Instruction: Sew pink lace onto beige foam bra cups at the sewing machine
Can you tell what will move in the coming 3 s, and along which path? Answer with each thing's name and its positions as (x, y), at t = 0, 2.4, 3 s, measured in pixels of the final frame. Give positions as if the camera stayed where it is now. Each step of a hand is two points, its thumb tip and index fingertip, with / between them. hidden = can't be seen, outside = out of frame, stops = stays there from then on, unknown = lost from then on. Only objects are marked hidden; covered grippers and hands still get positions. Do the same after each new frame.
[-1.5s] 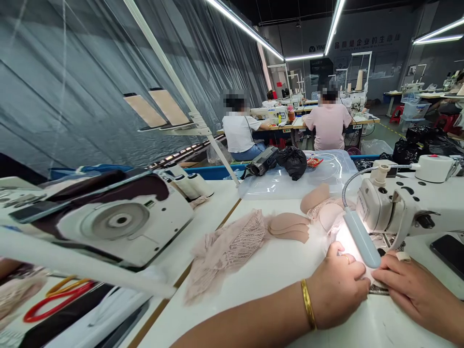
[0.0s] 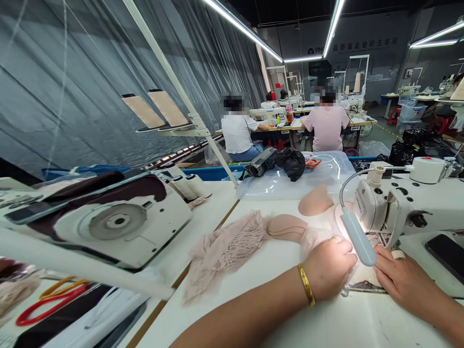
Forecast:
pink lace piece with mesh lining: (330, 244) outside outside
dark metal scissors: hidden outside (438, 302)
left hand: (353, 270)/(352, 269) outside outside/(336, 302)
right hand: (378, 266)/(365, 265) outside (450, 310)/(437, 301)

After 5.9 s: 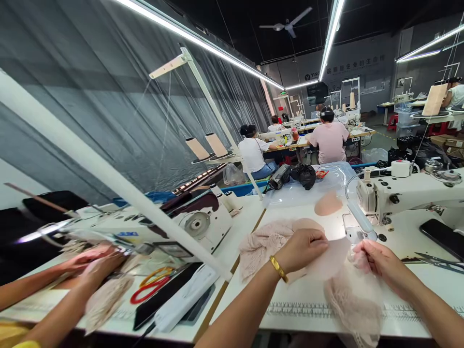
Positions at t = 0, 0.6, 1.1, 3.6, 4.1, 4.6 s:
pink lace piece with mesh lining: (355, 295) (364, 278) (359, 257) (353, 232) (340, 263) (356, 294)
beige foam bra cup: (330, 259) (344, 266) hidden hidden (352, 260) (367, 308)
left hand: (324, 245)/(325, 249) (350, 256)/(338, 249) (347, 263)/(347, 265) (352, 236)/(356, 234) (324, 270)/(324, 268) (346, 269)/(351, 264)
right hand: (363, 240)/(356, 254) (370, 248)/(361, 246) (367, 256)/(357, 260) (375, 243)/(370, 247) (367, 259)/(365, 247) (383, 301)/(382, 266)

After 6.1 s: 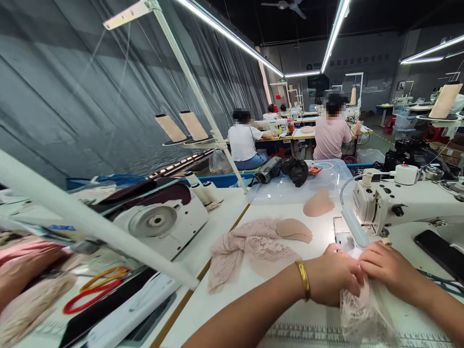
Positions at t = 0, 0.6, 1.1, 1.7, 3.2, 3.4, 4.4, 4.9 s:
pink lace piece with mesh lining: (359, 304) (358, 285) (358, 284) (356, 266) (357, 256) stops
left hand: (352, 306)/(347, 308) (349, 290)/(349, 290) (349, 287)/(349, 288) (338, 265)/(340, 270) unknown
right hand: (368, 267)/(362, 277) (371, 256)/(357, 259) (374, 257)/(359, 259) (378, 261)/(358, 260) (381, 250)/(368, 242) (371, 268)/(360, 249) (378, 256)/(358, 242) (378, 253)/(367, 252)

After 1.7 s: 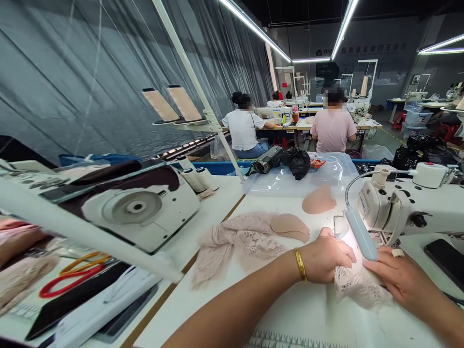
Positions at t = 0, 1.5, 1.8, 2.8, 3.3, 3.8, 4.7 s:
pink lace piece with mesh lining: (359, 277) (359, 263) (358, 262) (359, 261) (358, 260) (359, 261) (346, 241)
right hand: (382, 269)/(360, 267) (385, 257)/(371, 247) (373, 277)/(363, 255) (382, 263)/(359, 245) (382, 260)/(369, 257) (381, 258)/(369, 250) (379, 275)/(371, 281)

